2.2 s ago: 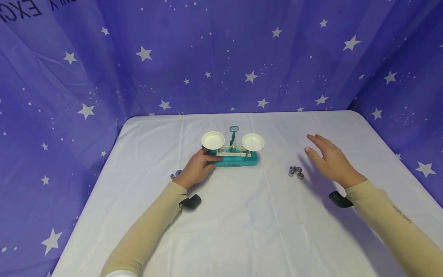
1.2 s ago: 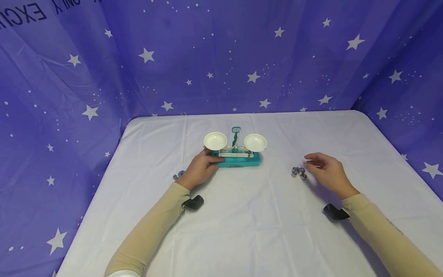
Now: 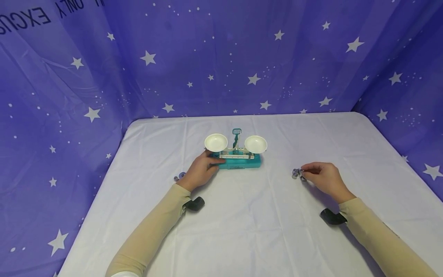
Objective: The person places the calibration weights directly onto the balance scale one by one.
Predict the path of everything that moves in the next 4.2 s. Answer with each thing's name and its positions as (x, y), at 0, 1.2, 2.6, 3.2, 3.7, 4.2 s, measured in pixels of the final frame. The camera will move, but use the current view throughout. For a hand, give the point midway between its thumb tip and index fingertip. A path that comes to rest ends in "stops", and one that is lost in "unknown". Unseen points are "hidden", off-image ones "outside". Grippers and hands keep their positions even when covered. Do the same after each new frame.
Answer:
large metal calibration weight: (302, 172) (302, 171) (296, 157) (282, 145) (262, 141) (251, 143)
right hand: (303, 172) (303, 168) (297, 152) (283, 141) (263, 137) (251, 139)

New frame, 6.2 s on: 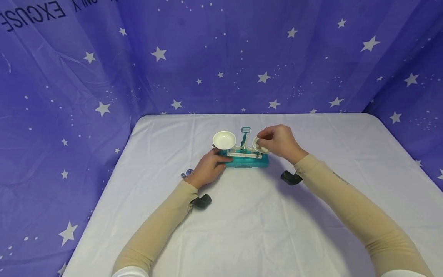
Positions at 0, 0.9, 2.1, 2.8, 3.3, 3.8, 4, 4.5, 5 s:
right hand: (258, 139) (303, 144) (316, 176) (314, 179) (314, 179) (314, 180) (314, 179) stops

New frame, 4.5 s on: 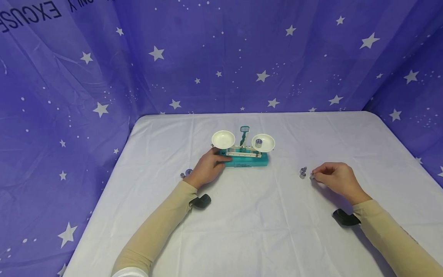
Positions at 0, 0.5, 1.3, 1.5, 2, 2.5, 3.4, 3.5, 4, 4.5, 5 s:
medium metal calibration weight: (312, 176) (312, 175) (306, 162) (301, 155) (285, 142) (271, 136) (260, 139) stops
right hand: (314, 176) (315, 175) (307, 160) (301, 153) (286, 140) (271, 133) (259, 136) (259, 136) (258, 135) (258, 136) (264, 134)

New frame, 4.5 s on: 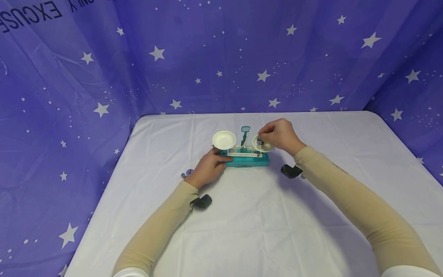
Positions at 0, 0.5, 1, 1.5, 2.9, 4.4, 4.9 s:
right hand: (259, 136) (265, 134) (291, 140) (308, 155) (307, 168) (307, 163) (306, 159)

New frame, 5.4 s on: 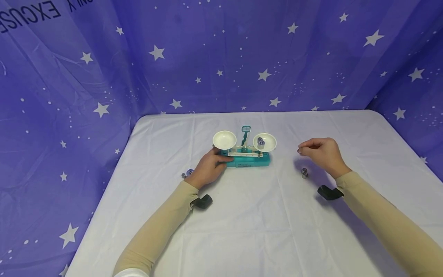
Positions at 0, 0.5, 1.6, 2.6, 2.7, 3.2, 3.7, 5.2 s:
small metal calibration weight: (299, 151) (293, 146) (271, 135) (262, 139) stops
right hand: (300, 149) (294, 143) (271, 133) (263, 137) (263, 137) (263, 137) (262, 138) (283, 137)

